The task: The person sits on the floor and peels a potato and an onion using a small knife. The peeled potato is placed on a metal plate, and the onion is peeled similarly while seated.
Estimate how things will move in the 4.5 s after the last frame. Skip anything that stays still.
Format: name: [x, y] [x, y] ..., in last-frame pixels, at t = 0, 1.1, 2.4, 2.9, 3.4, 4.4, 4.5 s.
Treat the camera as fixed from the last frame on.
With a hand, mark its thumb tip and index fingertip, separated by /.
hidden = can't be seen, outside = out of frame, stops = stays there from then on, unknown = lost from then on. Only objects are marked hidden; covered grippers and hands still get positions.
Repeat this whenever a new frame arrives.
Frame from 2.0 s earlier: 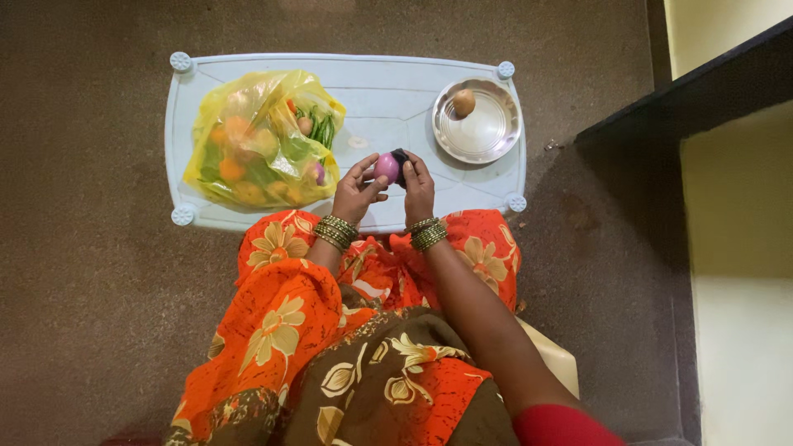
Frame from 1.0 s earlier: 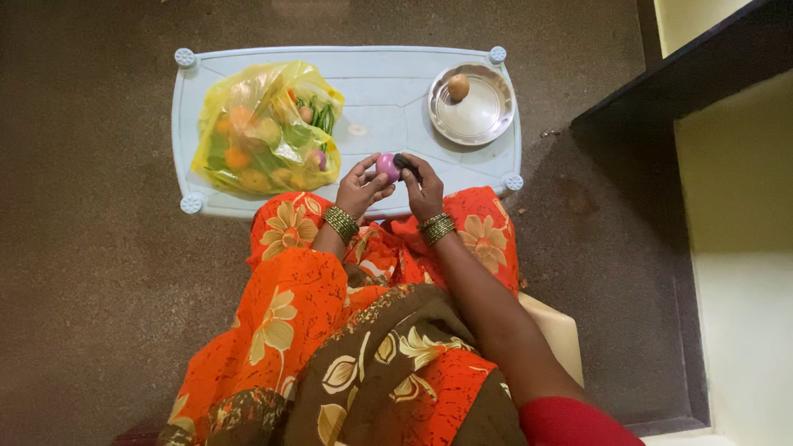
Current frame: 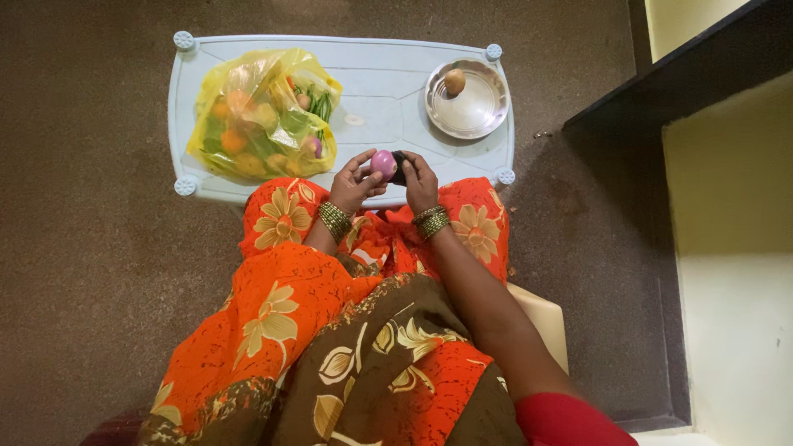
right hand: [405, 162]/[399, 153] [396, 166]/[394, 152] [399, 166]/[397, 152] [402, 164]/[397, 156] [397, 171]/[396, 156] stops

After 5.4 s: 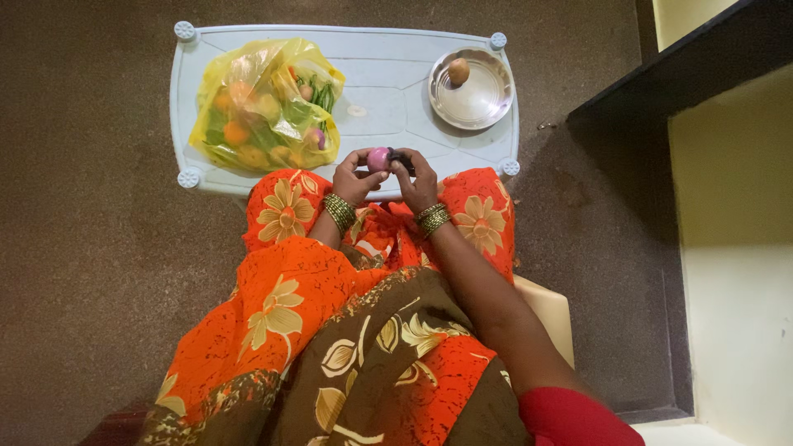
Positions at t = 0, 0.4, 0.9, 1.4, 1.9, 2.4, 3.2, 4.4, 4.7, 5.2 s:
purple onion: [379, 160] [376, 159] [375, 162] [380, 161] [379, 159] [374, 161] [370, 161] [346, 158] [355, 159] [364, 163]
small black scrub pad: [399, 159] [387, 156] [385, 154] [396, 163] [401, 160] [387, 158] [396, 163] [392, 203] [405, 166] [378, 153]
left hand: [386, 174]/[376, 153] [385, 173]/[375, 153] [385, 174]/[376, 151] [385, 179]/[373, 152] [385, 176]/[373, 149] [381, 178]/[371, 150] [377, 179]/[364, 148] [357, 173]/[340, 148] [364, 175]/[348, 148] [372, 181]/[357, 154]
right hand: [395, 163]/[398, 151] [385, 173]/[388, 154] [387, 170]/[385, 158] [401, 159]/[397, 153] [397, 160]/[396, 154] [385, 175]/[386, 159] [393, 162]/[393, 151] [390, 205]/[388, 200] [406, 167]/[416, 161] [387, 168]/[384, 154]

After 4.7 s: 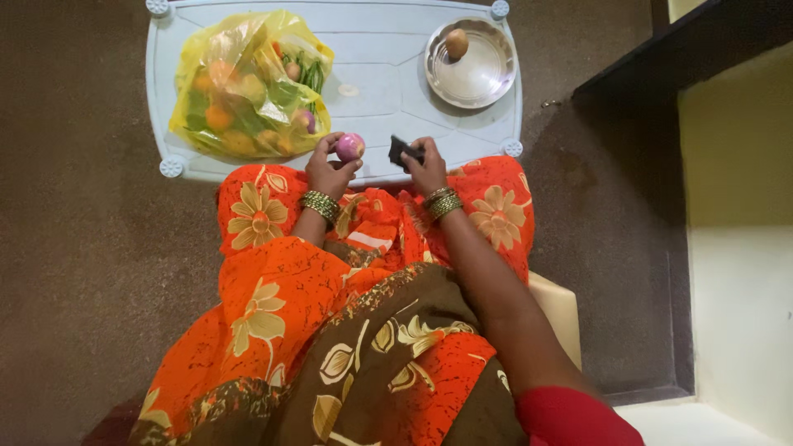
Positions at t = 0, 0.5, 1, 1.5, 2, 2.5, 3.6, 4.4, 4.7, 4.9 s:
purple onion: [349, 146] [359, 151] [356, 152] [367, 143] [370, 135] [375, 142] [374, 139] [372, 140] [368, 141] [364, 143]
small black scrub pad: [403, 152] [373, 140] [368, 145] [391, 147] [391, 140] [384, 134] [394, 137] [392, 139] [381, 135] [375, 136]
left hand: [359, 163]/[342, 135] [368, 169]/[352, 141] [365, 169]/[352, 141] [375, 161]/[359, 131] [376, 152]/[362, 121] [385, 159]/[371, 133] [383, 155]/[369, 124] [380, 158]/[363, 126] stops
right hand: [403, 154]/[414, 147] [383, 155]/[379, 141] [372, 160]/[370, 145] [389, 146]/[385, 135] [393, 143]/[389, 127] [395, 148]/[386, 130] [392, 144]/[393, 128] [393, 145]/[389, 130] [388, 150]/[385, 129] [381, 150]/[377, 132]

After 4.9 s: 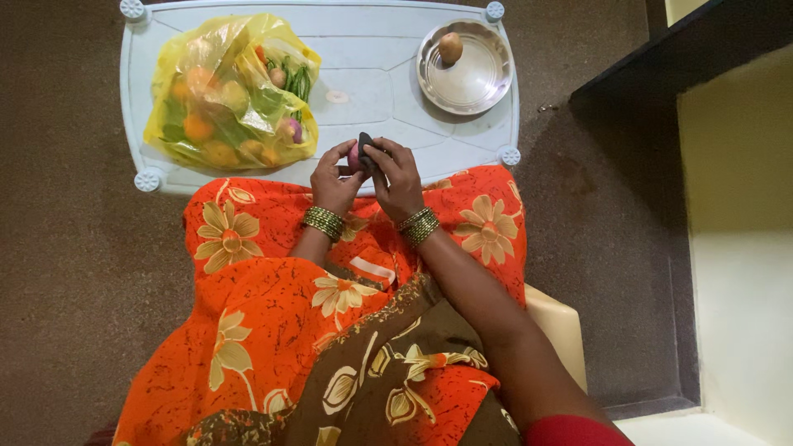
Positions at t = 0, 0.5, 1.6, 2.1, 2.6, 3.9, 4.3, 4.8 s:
small black scrub pad: [365, 150] [386, 148] [362, 154] [377, 150] [386, 148] [362, 155] [384, 151] [384, 161]
right hand: [372, 165]/[367, 146] [387, 152]/[382, 140] [366, 171]/[361, 152] [378, 156]/[377, 141] [387, 151]/[382, 145] [364, 172]/[360, 154] [380, 154]/[382, 144] [383, 157]/[379, 154]

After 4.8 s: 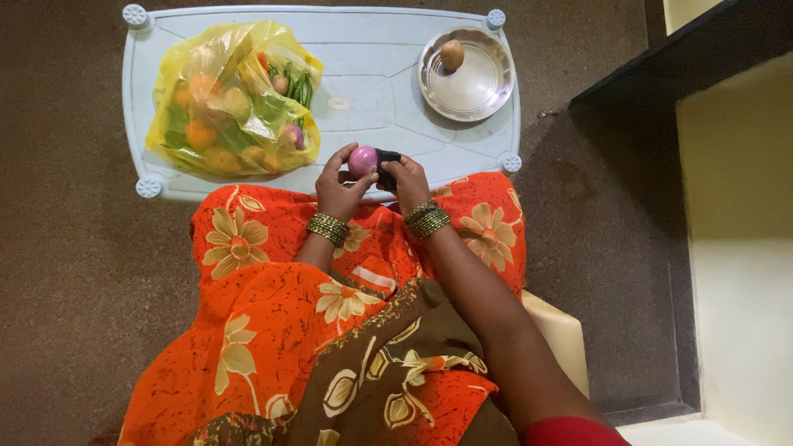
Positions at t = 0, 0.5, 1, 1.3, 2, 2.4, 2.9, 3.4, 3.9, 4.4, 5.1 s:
small black scrub pad: [387, 166] [386, 159] [371, 161] [373, 160] [390, 159] [388, 165] [388, 156] [376, 160] [364, 165] [382, 160] [385, 163]
right hand: [386, 162]/[381, 160] [385, 163]/[380, 154] [373, 181]/[366, 160] [376, 172]/[369, 154] [390, 157]/[384, 151] [387, 159]/[377, 156] [385, 159]/[382, 150] [384, 174]/[377, 151] [368, 178]/[363, 160] [382, 163]/[379, 152] [383, 160]/[374, 155]

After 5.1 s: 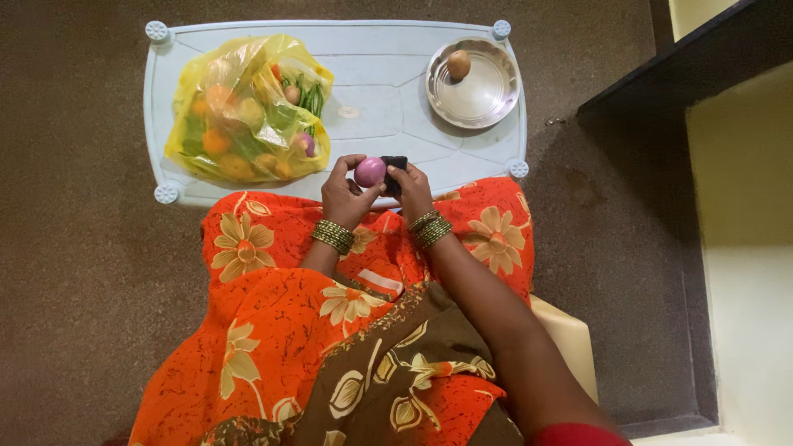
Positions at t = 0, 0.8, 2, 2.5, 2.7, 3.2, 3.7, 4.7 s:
small black scrub pad: [394, 170] [376, 165] [389, 166] [393, 167] [393, 171] [393, 167] [392, 165] [376, 171]
right hand: [392, 166]/[383, 162] [380, 179]/[374, 153] [392, 170]/[382, 160] [394, 171]/[386, 163] [391, 173]/[382, 167] [389, 173]/[382, 161] [395, 174]/[387, 156] [379, 180]/[374, 163]

